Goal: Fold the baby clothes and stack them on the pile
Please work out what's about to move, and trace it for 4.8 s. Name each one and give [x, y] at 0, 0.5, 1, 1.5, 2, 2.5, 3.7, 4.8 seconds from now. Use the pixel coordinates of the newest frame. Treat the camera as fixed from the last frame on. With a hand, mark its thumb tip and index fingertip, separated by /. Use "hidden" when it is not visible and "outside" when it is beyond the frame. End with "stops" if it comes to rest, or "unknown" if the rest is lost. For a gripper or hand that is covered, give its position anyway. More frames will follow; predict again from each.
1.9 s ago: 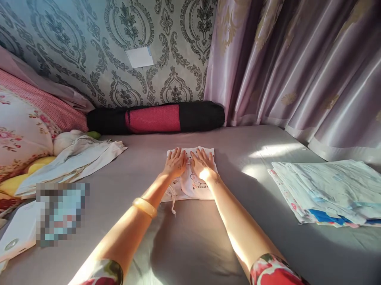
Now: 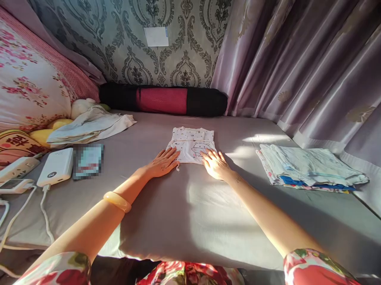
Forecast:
white dotted baby garment: [192, 146] [192, 146] [192, 146] [192, 145] [192, 137] [193, 134] stops
left hand: [178, 162]/[180, 153] [170, 162]/[172, 157] [164, 161]/[169, 164] [170, 156]/[172, 155] [171, 135]/[175, 134] [175, 128]/[177, 127] [190, 133]/[192, 135] [182, 133]/[179, 130]

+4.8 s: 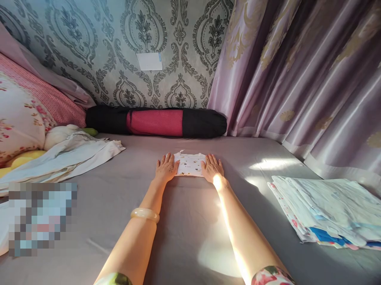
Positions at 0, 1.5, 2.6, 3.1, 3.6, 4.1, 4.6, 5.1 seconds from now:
white dotted baby garment: [190, 165] [190, 165] [190, 165] [189, 165] [190, 166] [190, 165] [190, 170] [187, 211]
left hand: [177, 162]/[174, 156] [184, 161]/[183, 155] [178, 160]/[177, 153] [174, 158]/[176, 159] unknown
right hand: [203, 161]/[206, 156] [192, 164]/[191, 156] [201, 160]/[206, 154] [205, 161]/[206, 159] [209, 162]/[208, 159] [209, 163]/[208, 157] [220, 164]/[214, 162] [231, 218]/[221, 222]

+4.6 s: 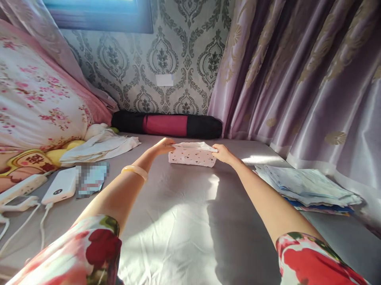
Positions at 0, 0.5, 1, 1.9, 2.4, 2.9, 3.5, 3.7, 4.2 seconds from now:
white dotted baby garment: [192, 154] [190, 180] stops
left hand: [174, 149]/[176, 150] [161, 183]/[172, 184] [182, 173]/[188, 171] [185, 176]/[182, 168] [180, 174]/[178, 168] [187, 176]/[187, 169] [174, 162]/[177, 160] [162, 160]/[166, 160] [157, 165]/[160, 162]
right hand: [215, 153]/[210, 152] [221, 188]/[213, 192] [196, 178]/[190, 170] [195, 176]/[198, 169] [200, 175]/[205, 169] [194, 176]/[194, 168] [188, 175]/[190, 167] [182, 176]/[184, 167] [177, 173]/[178, 166]

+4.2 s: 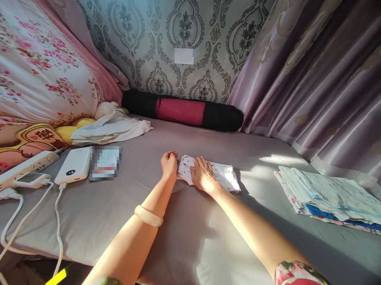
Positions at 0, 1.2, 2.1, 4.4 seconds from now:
white dotted baby garment: [205, 173] [209, 174] [207, 174] [250, 174]
left hand: [173, 155]/[176, 151] [181, 155]/[182, 152] [190, 163]/[193, 161] [239, 160]/[235, 163]
right hand: [193, 166]/[194, 158] [192, 166]/[191, 158] [206, 171]/[205, 162] [279, 180]/[277, 182]

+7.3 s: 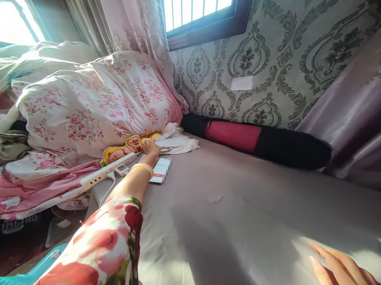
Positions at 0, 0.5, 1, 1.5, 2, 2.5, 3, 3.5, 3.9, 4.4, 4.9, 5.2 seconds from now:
white baby shirt with bear print: [176, 143] [176, 143] [199, 152] [237, 181] [241, 181] [283, 204] [275, 204] [274, 198] [282, 196] [285, 196] [278, 188] [274, 183]
left hand: [161, 145]/[159, 143] [168, 136]/[167, 138] [218, 153]/[220, 153] [265, 173]/[259, 174] [262, 172]/[258, 163] [261, 187]/[268, 172] [276, 186]/[283, 188] [270, 175]/[267, 179] [258, 171]/[254, 173] [264, 188]/[259, 186] [257, 166]/[253, 168] [265, 162]/[255, 159]

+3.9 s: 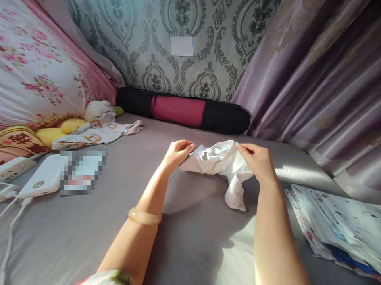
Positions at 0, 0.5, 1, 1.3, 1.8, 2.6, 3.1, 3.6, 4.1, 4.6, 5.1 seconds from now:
white baby shirt with bear print: [219, 161] [221, 160] [216, 155] [211, 153] [206, 162] [216, 154] [216, 164] [221, 156] [218, 163] [230, 114] [201, 202]
left hand: [197, 145]/[196, 148] [202, 161]/[200, 158] [195, 141]/[193, 143] [196, 137]/[190, 135] [170, 103]/[167, 109] [186, 93]/[181, 95] [211, 91]/[202, 99] unknown
right hand: [237, 146]/[236, 147] [241, 145]/[239, 145] [242, 144]/[238, 142] [248, 143]/[241, 142] [281, 130]/[272, 132] [283, 116]/[276, 121] [342, 143]/[287, 138] [316, 133]/[289, 132] [353, 114]/[294, 118] [319, 78]/[292, 88] [280, 121]/[272, 127]

